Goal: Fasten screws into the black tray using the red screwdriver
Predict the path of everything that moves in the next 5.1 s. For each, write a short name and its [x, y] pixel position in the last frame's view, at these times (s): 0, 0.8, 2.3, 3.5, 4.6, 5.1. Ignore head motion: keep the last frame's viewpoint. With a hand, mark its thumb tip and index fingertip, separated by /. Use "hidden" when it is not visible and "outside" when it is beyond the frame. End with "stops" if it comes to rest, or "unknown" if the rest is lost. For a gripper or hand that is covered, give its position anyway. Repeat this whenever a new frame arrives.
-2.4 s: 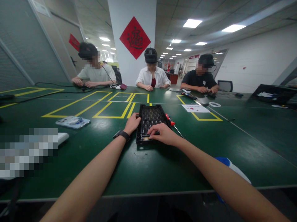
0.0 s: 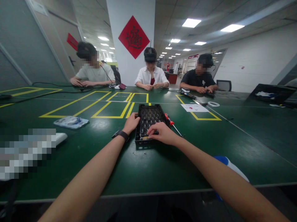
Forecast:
red and black screwdriver: [171, 123] [171, 123] hidden [170, 112] stops
small brass-colored metal piece: [146, 138] [146, 138] [152, 137] stops
left hand: [139, 118]/[139, 114] [138, 118]/[139, 114] [139, 118]/[141, 113] [145, 121]/[148, 118] [148, 122]/[147, 121] [147, 121]/[147, 121]

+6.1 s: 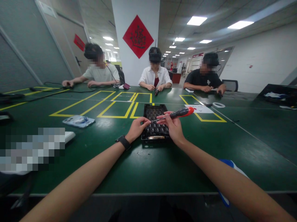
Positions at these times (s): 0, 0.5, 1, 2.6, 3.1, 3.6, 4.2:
red and black screwdriver: [175, 115] [172, 115] [169, 116] [179, 113] [179, 111] [165, 104] [166, 110]
left hand: [150, 122]/[150, 124] [140, 118]/[147, 129] [141, 121]/[148, 134] unknown
right hand: [168, 114]/[165, 114] [168, 115]/[165, 118] [165, 117]/[163, 120] [175, 111]/[172, 113] [173, 110]/[171, 113] [161, 107]/[159, 111] [162, 115]/[159, 112]

